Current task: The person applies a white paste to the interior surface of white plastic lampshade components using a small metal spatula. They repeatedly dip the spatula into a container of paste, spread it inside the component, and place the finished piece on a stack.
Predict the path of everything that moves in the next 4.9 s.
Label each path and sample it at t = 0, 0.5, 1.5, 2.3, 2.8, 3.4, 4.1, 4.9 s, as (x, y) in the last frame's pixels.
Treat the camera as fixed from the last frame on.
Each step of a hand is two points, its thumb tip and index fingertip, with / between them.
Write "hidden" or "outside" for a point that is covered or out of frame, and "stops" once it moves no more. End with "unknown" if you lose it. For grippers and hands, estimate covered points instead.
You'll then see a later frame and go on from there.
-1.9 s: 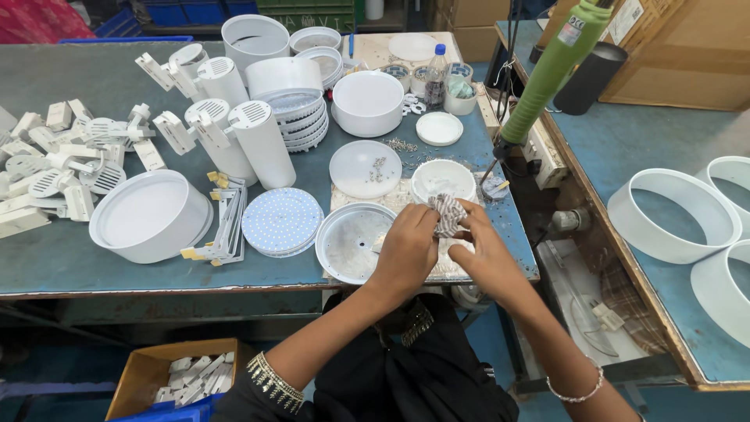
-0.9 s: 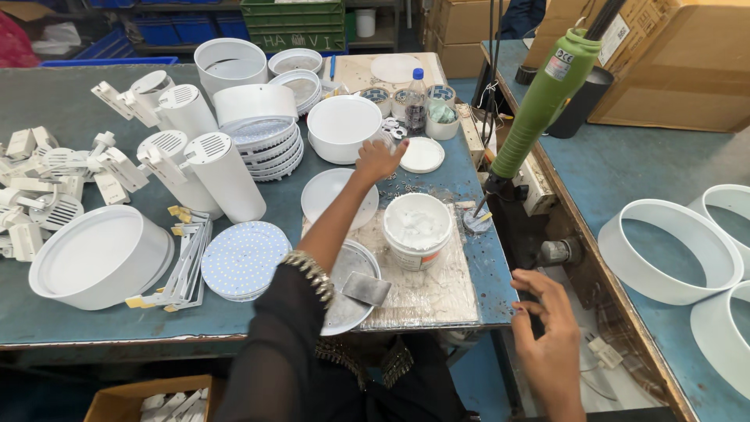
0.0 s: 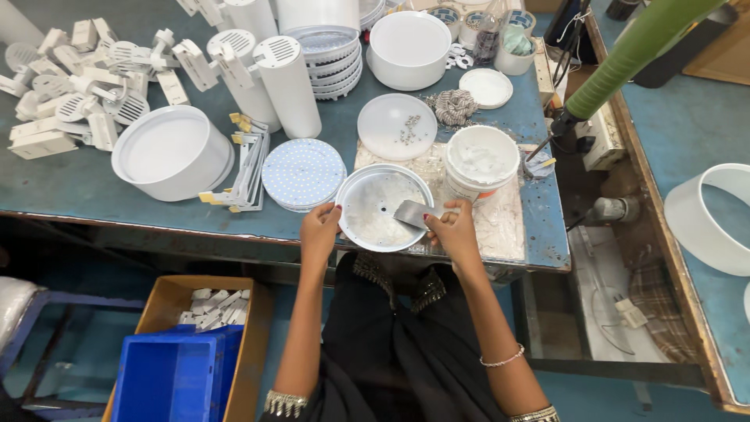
shallow round white lamp housing: (383, 207) (389, 212) (387, 213) (381, 216) (379, 212) (379, 215) (375, 215) (363, 216)
small metal spatula: (415, 215) (412, 217) (404, 229) (458, 163) (455, 173) (470, 142) (389, 185) (395, 202)
left hand: (339, 206)/(337, 203) (331, 192)/(348, 190) (320, 195)/(327, 182) (309, 193)/(316, 180) (306, 186)/(314, 176) (306, 195)/(317, 182) (295, 201)/(314, 192) (300, 211)/(292, 178)
right hand: (426, 218)/(443, 205) (412, 229)/(409, 214) (393, 243)/(385, 236) (438, 160)/(429, 157) (421, 174)/(411, 170) (445, 142)/(435, 134) (378, 197)/(357, 180) (371, 198)/(374, 211)

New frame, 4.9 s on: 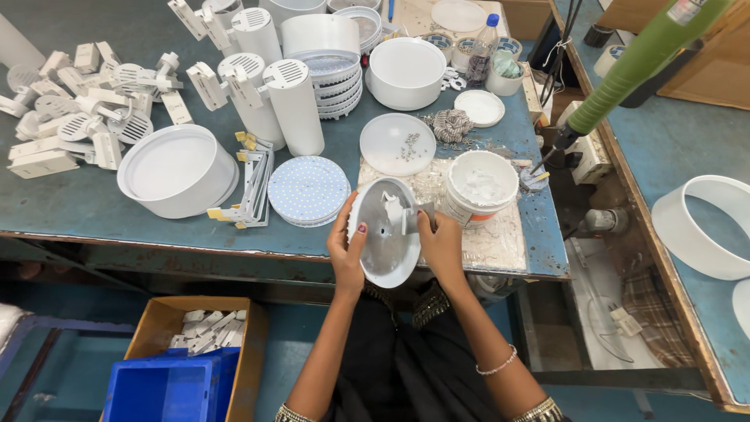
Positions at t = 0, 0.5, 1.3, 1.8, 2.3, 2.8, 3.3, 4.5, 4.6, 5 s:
shallow round white lamp housing: (386, 232) (389, 233) (396, 225) (396, 222) (393, 210) (395, 207) (407, 210) stops
small metal spatula: (417, 218) (412, 195) (425, 198) (406, 197) (393, 253) (417, 228) (418, 243) (440, 203) (428, 190) (435, 209)
left hand: (364, 225)/(354, 194) (384, 218)/(376, 185) (386, 205)/(380, 177) (387, 189)/(387, 169) (376, 169)/(387, 161) (379, 165)/(388, 158) (399, 181)/(394, 159) (390, 185)/(384, 164) (392, 189)/(385, 167) (392, 195)/(383, 168)
right hand: (419, 212)/(420, 224) (404, 201)/(403, 184) (416, 198)/(413, 195) (397, 201)/(394, 183) (398, 258)/(375, 239) (432, 241)/(415, 219) (421, 252)/(416, 233) (438, 207)/(436, 197) (429, 194)/(427, 184) (432, 213)/(435, 215)

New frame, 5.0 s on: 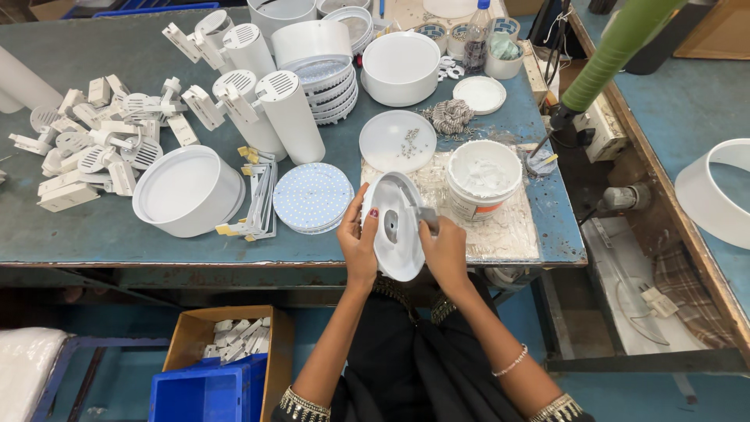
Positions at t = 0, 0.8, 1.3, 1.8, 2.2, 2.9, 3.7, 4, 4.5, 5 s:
shallow round white lamp housing: (395, 225) (402, 239) (409, 226) (401, 229) stops
small metal spatula: (425, 218) (431, 207) (395, 244) (414, 216) (409, 264) (419, 256) (425, 245) (402, 260) (383, 234) (437, 227)
left hand: (376, 211)/(367, 185) (381, 224)/(374, 196) (377, 208)/(381, 187) (374, 201)/(380, 183) (367, 200)/(372, 183) (366, 207)/(369, 187) (369, 211)/(367, 187) (368, 214)/(363, 189) (366, 206)/(370, 185) (361, 204)/(367, 184)
right hand: (422, 223)/(426, 224) (423, 211)/(427, 211) (397, 252)/(386, 231) (417, 218)/(404, 204) (414, 264)/(401, 250) (421, 261)/(409, 248) (426, 250)/(422, 234) (395, 268)/(399, 254) (389, 242)/(374, 222) (437, 231)/(426, 217)

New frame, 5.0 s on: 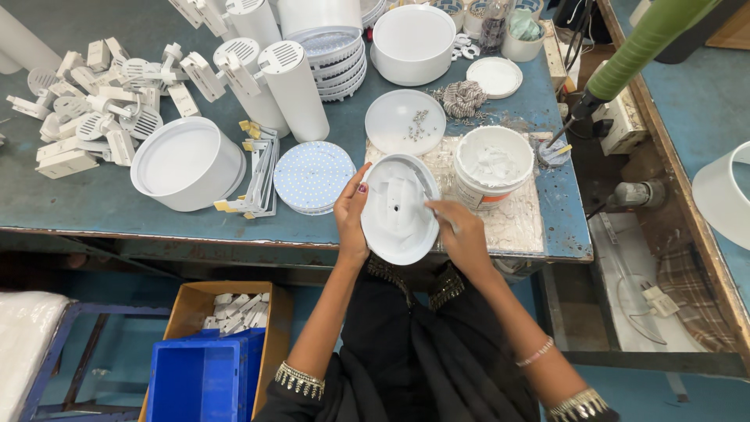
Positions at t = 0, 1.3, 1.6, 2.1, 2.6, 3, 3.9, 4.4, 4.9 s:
shallow round white lamp housing: (398, 209) (404, 225) (408, 223) (408, 225) (407, 226) (402, 224) (392, 222) stops
small metal spatula: (438, 212) (434, 196) (395, 224) (428, 207) (437, 209) (423, 244) (473, 148) (502, 153) (433, 198)
left hand: (364, 186)/(370, 166) (375, 203)/(378, 179) (379, 199)/(382, 174) (386, 202)/(386, 176) (383, 205)/(382, 180) (366, 200)/(370, 180) stops
right hand: (438, 216)/(428, 202) (426, 197)/(427, 186) (403, 236)/(391, 212) (433, 218)/(430, 198) (435, 213)/(430, 198) (424, 247)/(412, 232) (487, 147)/(473, 137) (508, 153)/(501, 143) (441, 206)/(433, 195)

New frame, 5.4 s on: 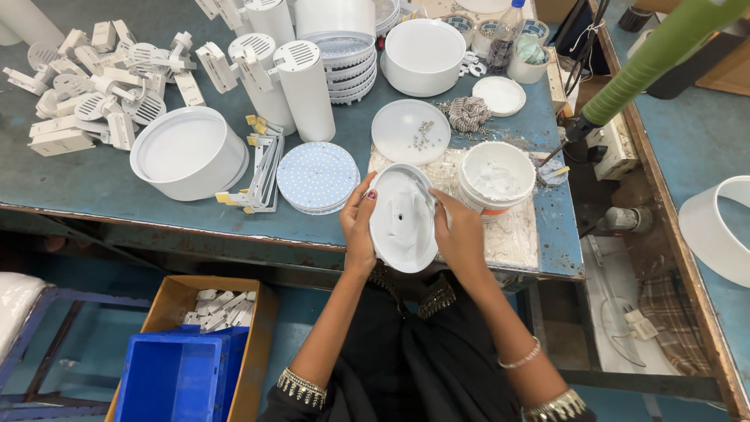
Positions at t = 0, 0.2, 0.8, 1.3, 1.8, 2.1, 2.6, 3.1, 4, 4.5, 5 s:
shallow round white lamp housing: (402, 217) (407, 226) (394, 219) (396, 217) (408, 224) (402, 224) (386, 210) stops
small metal spatula: (435, 199) (416, 204) (423, 217) (404, 212) (441, 244) (444, 230) (439, 220) (446, 208) (434, 181) (518, 149) (495, 159)
round LED board with metal back: (318, 175) (318, 175) (318, 175) (318, 175) (318, 175) (318, 175) (323, 174) (328, 152) (384, 254) (399, 246) (409, 241)
left hand: (372, 194)/(375, 175) (370, 196)/(373, 177) (366, 196)/(369, 177) (369, 196)/(372, 177) (365, 191)/(378, 179) (361, 182)/(357, 170) (350, 208)/(322, 168) (303, 151)/(301, 160) (321, 249)/(377, 224) (341, 240)/(388, 215) (353, 236)/(397, 214)
right hand: (436, 208)/(430, 191) (427, 216)/(415, 190) (433, 226)/(421, 211) (409, 217)/(395, 201) (440, 251)/(431, 236) (445, 233)/(442, 219) (443, 224)/(439, 211) (450, 213)/(446, 198) (442, 188)/(439, 170) (512, 155)/(518, 126) (491, 165)/(486, 141)

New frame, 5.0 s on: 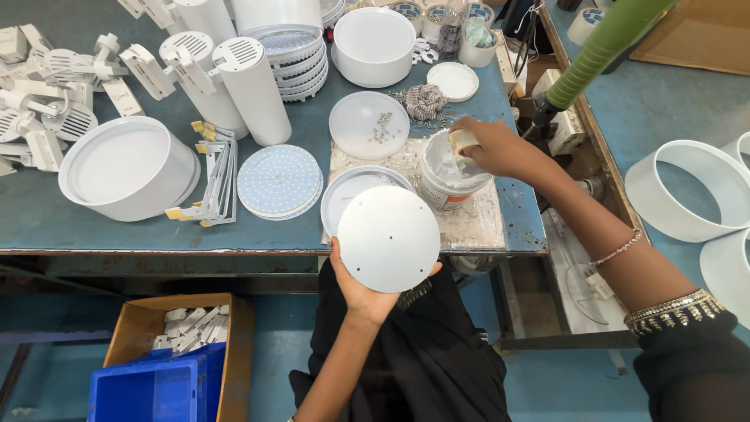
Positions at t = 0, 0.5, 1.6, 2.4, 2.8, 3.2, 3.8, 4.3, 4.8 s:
small metal spatula: (464, 147) (467, 150) (395, 232) (432, 237) (454, 225) (443, 237) (441, 254) (426, 270) (419, 245)
round LED board with metal back: (389, 238) (394, 232) (391, 240) (401, 254) (408, 255) (414, 261) (408, 253) stops
left hand: (331, 240)/(373, 212) (341, 234)/(381, 205) (339, 248)/(373, 223) (371, 261)/(395, 236) (376, 262)/(398, 234) (392, 272)/(411, 240) (383, 256)/(400, 227) (384, 244)/(411, 233) (381, 247)/(409, 231)
right hand: (462, 153)/(454, 129) (458, 153)/(469, 133) (414, 269)/(393, 238) (423, 237)/(413, 215) (444, 226)/(443, 208) (431, 236)/(431, 220) (429, 255)/(426, 236) (421, 267)/(417, 250) (418, 246)/(413, 228)

